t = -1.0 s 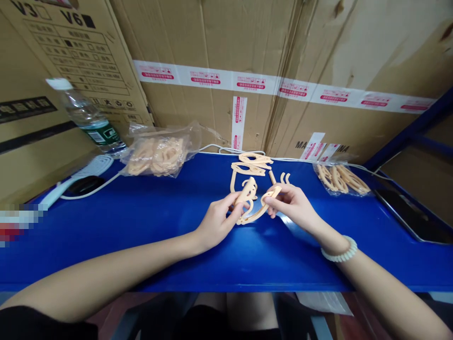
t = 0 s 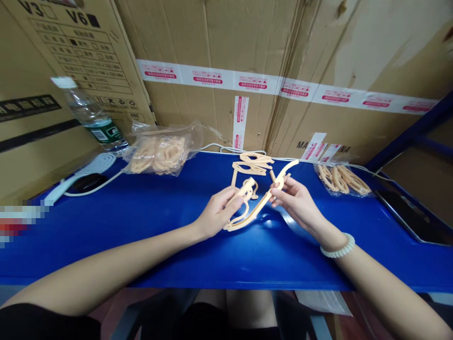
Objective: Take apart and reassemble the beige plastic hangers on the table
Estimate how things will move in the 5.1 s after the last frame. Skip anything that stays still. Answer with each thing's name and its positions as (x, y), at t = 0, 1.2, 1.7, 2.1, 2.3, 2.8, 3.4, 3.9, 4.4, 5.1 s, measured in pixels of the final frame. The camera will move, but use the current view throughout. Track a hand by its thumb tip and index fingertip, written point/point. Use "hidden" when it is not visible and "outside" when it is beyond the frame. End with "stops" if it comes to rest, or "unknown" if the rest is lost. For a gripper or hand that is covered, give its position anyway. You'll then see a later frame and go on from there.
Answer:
beige folding plastic hanger: (243, 207) (234, 234) (233, 234) (229, 221) (233, 218) (237, 218) (236, 216) (243, 205) (240, 207) (235, 201)
beige hanger end piece: (284, 174) (278, 214) (283, 225) (300, 164) (297, 175) (298, 187) (292, 183) stops
curved beige hanger arm: (252, 216) (236, 235) (234, 235) (224, 219) (225, 215) (230, 216) (229, 213) (244, 204) (257, 195) (273, 200)
left hand: (244, 196)/(245, 204) (251, 214)/(245, 229) (254, 214)/(246, 230) (251, 202)/(251, 208) (246, 201)/(250, 201) (243, 205)/(249, 202) (244, 202)/(250, 191) (250, 199)/(251, 198) (248, 200)/(243, 199) (242, 192)/(238, 198)
right hand: (271, 190)/(276, 188) (265, 214)/(254, 220) (266, 218)/(253, 222) (294, 175)/(291, 161) (299, 182)/(296, 173) (297, 185)/(294, 180) (251, 230)/(244, 231) (252, 220)/(250, 222) (251, 216)/(250, 214) (259, 210)/(259, 217)

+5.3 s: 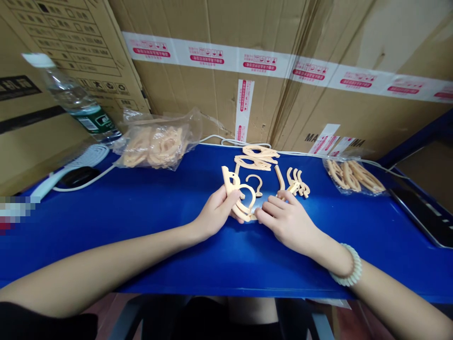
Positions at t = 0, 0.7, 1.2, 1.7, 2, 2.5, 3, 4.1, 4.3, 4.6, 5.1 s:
beige folding plastic hanger: (238, 200) (234, 194) (235, 194) (243, 200) (245, 198) (246, 194) (243, 210) (239, 213) (239, 213) (235, 215) (227, 209)
curved beige hanger arm: (282, 202) (286, 184) stops
beige hanger end piece: hidden hidden hidden hidden hidden (263, 203) (281, 228) (267, 212) (266, 212) (262, 214) (310, 166)
beige hanger hook: (250, 195) (246, 193) (247, 193) (256, 200) (261, 198) (253, 226) (238, 226) (236, 234) (236, 234) (233, 236) (237, 217)
left hand: (245, 189)/(240, 196) (241, 185)/(237, 194) (242, 185)/(238, 194) (254, 207)/(248, 200) (252, 200)/(252, 195) (247, 197)/(252, 192) (248, 207)/(253, 204) (250, 210)/(237, 216) (250, 211)/(238, 217) (249, 207)/(239, 215) (242, 187)/(241, 192)
right hand: (262, 211)/(261, 218) (292, 190)/(283, 192) (292, 192)/(282, 193) (275, 204)/(260, 197) (274, 209)/(259, 208) (273, 202)/(267, 190) (260, 209)/(258, 206) (257, 211)/(265, 227) (259, 213)/(266, 226) (260, 217)/(258, 222) (309, 165)/(303, 165)

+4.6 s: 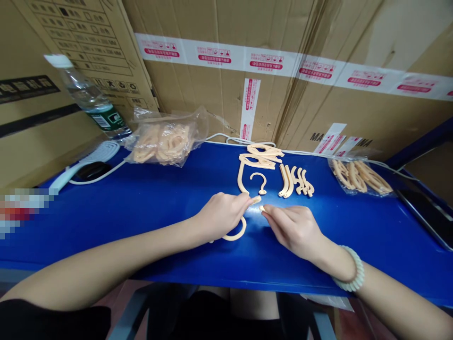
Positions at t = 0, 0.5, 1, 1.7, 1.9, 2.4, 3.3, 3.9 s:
beige folding plastic hanger: (239, 212) (232, 205) (233, 201) (243, 195) (248, 195) (236, 197) (234, 177) (239, 178)
beige hanger end piece: (266, 211) (315, 165) (306, 183) stops
beige hanger hook: (237, 231) (242, 214) (249, 202) (273, 190) (277, 191) (275, 196) (260, 183) (261, 183)
left hand: (253, 204)/(243, 211) (247, 184)/(246, 189) (240, 176)/(237, 180) (238, 180)/(230, 162) (252, 207)/(262, 201) (256, 214)/(248, 218) (238, 188)/(247, 190) (245, 199)/(252, 194)
right hand: (265, 213)/(262, 218) (314, 164)/(308, 164) (315, 184)/(300, 184) (260, 215)/(260, 209) (260, 214)/(263, 210) (256, 222)/(258, 218) (261, 192)/(255, 189) (301, 185)/(295, 174)

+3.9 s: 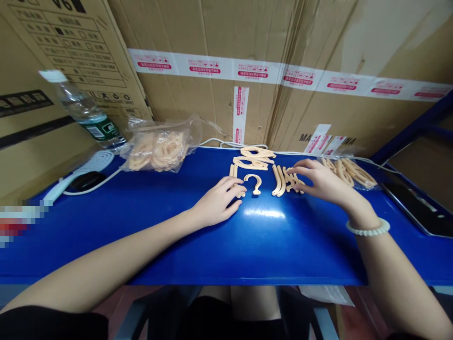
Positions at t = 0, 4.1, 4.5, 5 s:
beige hanger end piece: (298, 182) (309, 186) (309, 186) hidden
left hand: (240, 200)/(247, 194) (249, 164)/(247, 157) (249, 170)/(246, 158) (245, 167)/(250, 164)
right hand: (293, 183)/(286, 173) (374, 127)/(369, 125) (327, 150)/(328, 153) (317, 155)/(317, 157)

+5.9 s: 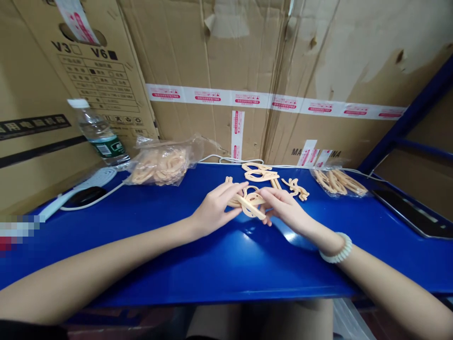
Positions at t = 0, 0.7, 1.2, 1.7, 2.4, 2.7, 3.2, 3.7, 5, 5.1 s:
beige folding plastic hanger: (249, 202) (243, 200) (232, 196) (230, 221) (232, 232) (232, 236) (226, 220) (232, 221) (237, 201) (237, 200)
beige hanger end piece: hidden hidden (267, 177) (271, 189) (272, 198) (275, 208) (296, 169) (298, 184) hidden hidden
curved beige hanger arm: hidden (248, 212) (243, 209) (231, 218) (233, 231) (233, 235) (235, 221) (242, 220) (263, 194) (269, 198)
left hand: (244, 203)/(252, 183) (238, 193)/(238, 201) (227, 183)/(224, 195) (252, 206)/(248, 212) (251, 210)/(249, 222) (250, 213)/(243, 228) (246, 196)/(249, 208) (246, 194)/(251, 203) (242, 192)/(244, 200) (242, 191)/(242, 204)
right hand: (258, 191)/(252, 201) (261, 189)/(252, 201) (264, 187)/(269, 195) (254, 206)/(260, 201) (255, 205)/(253, 209) (259, 209)/(253, 218) (295, 181)/(292, 173) (294, 181)/(293, 176) (251, 213)/(250, 217) (255, 208)/(255, 214)

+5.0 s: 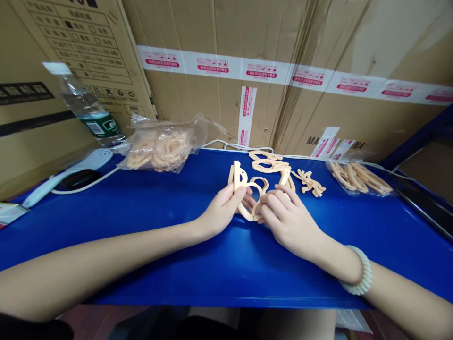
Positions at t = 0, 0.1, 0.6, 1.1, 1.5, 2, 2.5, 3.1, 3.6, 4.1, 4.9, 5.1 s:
beige folding plastic hanger: (245, 195) (245, 195) (239, 190) (239, 190) (240, 190) (241, 191) (245, 193) (245, 186) (247, 188) (243, 207) (240, 213) (239, 211)
curved beige hanger arm: (278, 192) (285, 196) (308, 181) (299, 183) (298, 186) (297, 189) (293, 181) stops
beige hanger end piece: hidden hidden hidden hidden hidden hidden hidden (258, 171) (270, 195) (283, 222) (265, 212) (271, 201)
left hand: (252, 186)/(253, 195) (252, 185)/(251, 199) (240, 178)/(237, 192) (237, 180)/(238, 191) (238, 181)/(239, 190) (238, 180)/(239, 190) (249, 187)/(248, 197) (245, 184)/(249, 183) (246, 190)/(254, 189) (253, 203)/(258, 199) (253, 205)/(244, 213) (253, 201)/(247, 212)
right hand: (261, 210)/(260, 214) (266, 204)/(265, 211) (287, 188)/(281, 189) (304, 190)/(297, 194) (305, 190)/(298, 196) (304, 191)/(292, 195) (270, 206)/(254, 191) (265, 214)/(253, 192) (277, 193)/(272, 184) (265, 201)/(262, 210) (263, 213)/(271, 228) (270, 201)/(273, 216)

